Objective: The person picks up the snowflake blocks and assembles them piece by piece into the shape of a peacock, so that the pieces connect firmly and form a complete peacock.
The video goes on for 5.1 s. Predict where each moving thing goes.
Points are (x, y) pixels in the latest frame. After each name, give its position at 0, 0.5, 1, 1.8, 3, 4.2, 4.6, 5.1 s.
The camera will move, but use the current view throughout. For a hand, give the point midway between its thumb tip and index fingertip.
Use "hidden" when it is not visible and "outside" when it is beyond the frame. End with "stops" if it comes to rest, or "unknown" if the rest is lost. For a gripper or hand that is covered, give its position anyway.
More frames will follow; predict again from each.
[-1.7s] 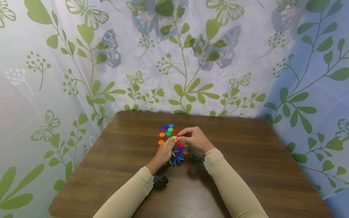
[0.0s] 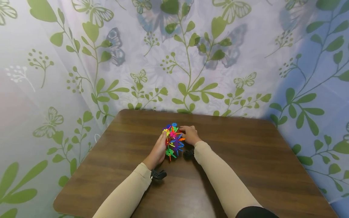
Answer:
multicolored snowflake block assembly: (174, 144) (178, 148) (180, 148) (180, 150) (179, 142) (210, 144) (214, 143) (215, 143)
left hand: (167, 131) (172, 134) (177, 135) (182, 137) (173, 131) (205, 132) (198, 132) (180, 145)
right hand: (182, 132) (188, 137) (183, 128) (181, 132) (191, 135) (220, 143) (223, 141) (225, 140)

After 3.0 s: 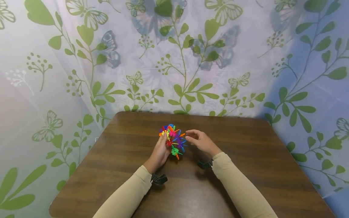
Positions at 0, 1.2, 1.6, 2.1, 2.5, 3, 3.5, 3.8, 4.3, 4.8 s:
multicolored snowflake block assembly: (176, 143) (207, 144) (210, 143) stops
orange snowflake block: (161, 142) (161, 142) (161, 142) (161, 142) (161, 142) (161, 142) (163, 144) (167, 144) (174, 146) (175, 146)
yellow snowflake block: hidden (167, 144) (167, 144) (167, 144) (167, 144) (167, 144) (175, 148) (181, 151) (184, 142) (180, 145)
left hand: (170, 132) (201, 132) (194, 132) (177, 145) (164, 143) (164, 142) (166, 144) (170, 145) (176, 146) (177, 147)
right hand: (187, 135) (216, 142) (219, 141) (221, 140) (213, 133) (169, 144) (174, 150) (180, 151) (186, 142) (182, 145)

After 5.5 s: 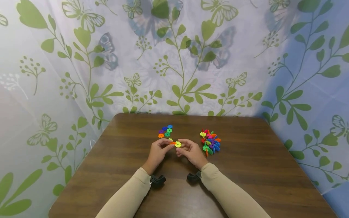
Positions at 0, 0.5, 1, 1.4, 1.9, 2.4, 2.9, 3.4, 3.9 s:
orange snowflake block: (173, 143) (164, 137) (164, 138) (164, 139) (165, 139) stops
yellow snowflake block: (178, 144) (169, 140) (168, 140) (168, 141) (169, 142) (171, 144) stops
yellow snowflake block: (170, 140) (169, 142) (169, 144) (168, 146) (177, 141) (176, 143) (174, 145) (175, 142) (175, 142)
left hand: (176, 144) (166, 137) (166, 137) (166, 137) (167, 139) (170, 140) stops
right hand: (180, 145) (176, 142) (173, 144) (170, 145) (178, 141) (178, 142) (177, 144) (178, 141) (179, 141)

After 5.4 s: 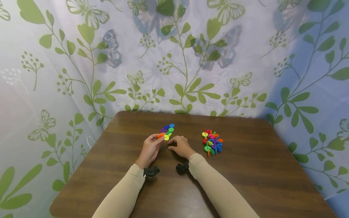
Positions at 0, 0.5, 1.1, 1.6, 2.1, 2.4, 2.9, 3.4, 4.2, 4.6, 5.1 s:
orange snowflake block: (161, 135) (164, 137) (165, 138) (165, 138) (166, 138) (166, 139) (166, 140) (167, 140) (166, 143) (167, 141) (165, 138)
yellow snowflake block: (166, 138) (169, 140) (170, 140) (170, 141) (171, 140) (171, 140) (172, 142) (172, 143) (172, 146) (172, 144) (169, 142)
yellow snowflake block: (169, 135) (172, 137) (172, 137) (173, 139) stops
left hand: (165, 136) (167, 138) (168, 139) (169, 139) (170, 139) (170, 139) (172, 141) (172, 142) (172, 145) (172, 142) (169, 140)
right hand: (170, 145) (176, 143) (176, 143) (175, 144) (175, 144) (175, 144) (176, 144) (176, 145) (176, 147) (176, 146) (181, 146)

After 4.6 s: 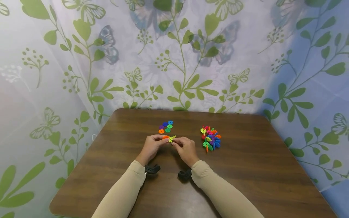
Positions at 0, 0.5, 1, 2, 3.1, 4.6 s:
orange snowflake block: (166, 137) (164, 134) (156, 131) (160, 133) (169, 139) (171, 137)
yellow snowflake block: (171, 140) (168, 138) (161, 133) (164, 136) (169, 144) (171, 141)
yellow snowflake block: (174, 137) (172, 137) (165, 131) (166, 134) hidden hidden
green snowflake block: (167, 130) (167, 130) (167, 130) (176, 136) (174, 140) (177, 138)
left hand: (171, 138) (168, 136) (161, 131) (163, 133) (171, 139) (174, 137)
right hand: (175, 142) (179, 142) (173, 137) (176, 136) (175, 140) (223, 137)

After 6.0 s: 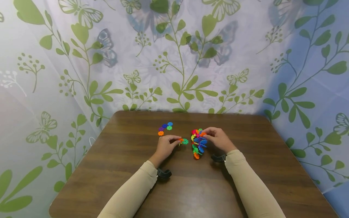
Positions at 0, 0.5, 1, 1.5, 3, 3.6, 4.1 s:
multicolored snowflake block assembly: (199, 143) (195, 145) (194, 146) (193, 145) (192, 147) (195, 146) (198, 146)
orange snowflake block: (181, 140) (183, 141) (183, 141) (182, 140) (183, 142) (186, 140) (192, 139)
yellow snowflake block: (180, 144) (182, 144) (182, 144) (181, 144) (182, 145) (186, 143) (188, 142)
right hand: (205, 135) (201, 137) (199, 137) (198, 138) (197, 141) (203, 139) (207, 139)

